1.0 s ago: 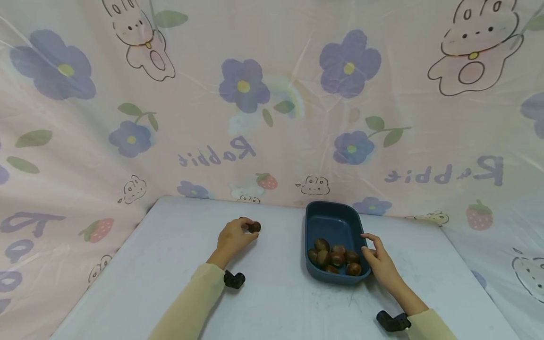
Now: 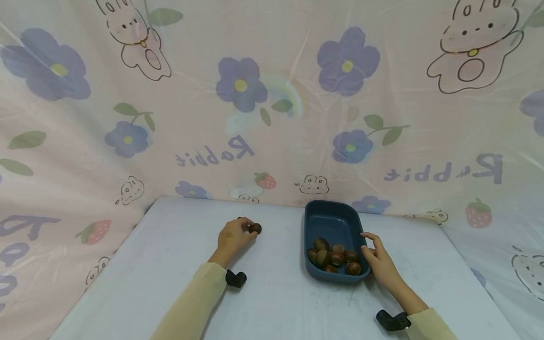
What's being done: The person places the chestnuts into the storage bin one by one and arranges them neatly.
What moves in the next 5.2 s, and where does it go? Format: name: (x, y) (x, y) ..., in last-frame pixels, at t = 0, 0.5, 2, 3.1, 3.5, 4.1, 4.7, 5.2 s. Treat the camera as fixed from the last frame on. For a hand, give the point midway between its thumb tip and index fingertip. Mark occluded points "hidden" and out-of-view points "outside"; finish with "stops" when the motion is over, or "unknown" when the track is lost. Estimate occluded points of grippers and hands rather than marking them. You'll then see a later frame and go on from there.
brown chestnut: (255, 229) (255, 228) (257, 228) (263, 235) (269, 238) (283, 240) (303, 245) (319, 249)
left hand: (257, 231) (257, 230) (260, 231) (267, 238) (273, 241) (287, 244) (308, 248) (323, 252)

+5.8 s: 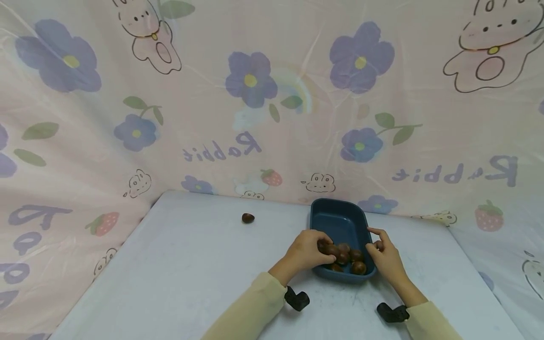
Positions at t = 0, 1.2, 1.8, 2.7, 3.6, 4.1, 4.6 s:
brown chestnut: (332, 250) (336, 253) (336, 254) (343, 258) stops
left hand: (338, 254) (343, 257) (343, 257) (339, 248) (313, 237) (299, 233) (285, 228)

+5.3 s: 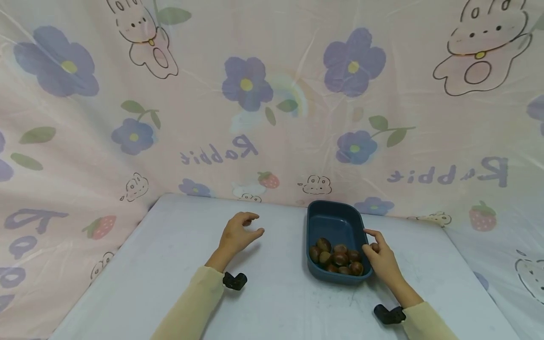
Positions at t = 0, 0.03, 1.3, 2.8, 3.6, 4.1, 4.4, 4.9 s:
brown chestnut: (246, 222) (246, 222) (245, 219) (242, 220) (245, 222) (250, 226) (254, 229) (263, 231)
left hand: (263, 225) (262, 225) (250, 219) (247, 223) (249, 225) (255, 230) (258, 231) (268, 234)

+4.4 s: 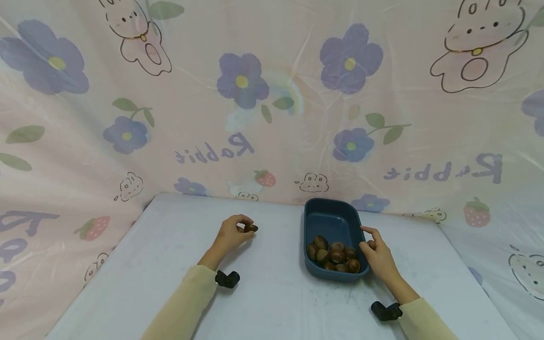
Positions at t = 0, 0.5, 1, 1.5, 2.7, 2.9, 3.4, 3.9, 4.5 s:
brown chestnut: (251, 228) (260, 230) (276, 228) (293, 225) (321, 234) (323, 236) (326, 240) stops
left hand: (255, 230) (265, 233) (280, 230) (297, 227) (326, 238) (329, 239) (332, 243) stops

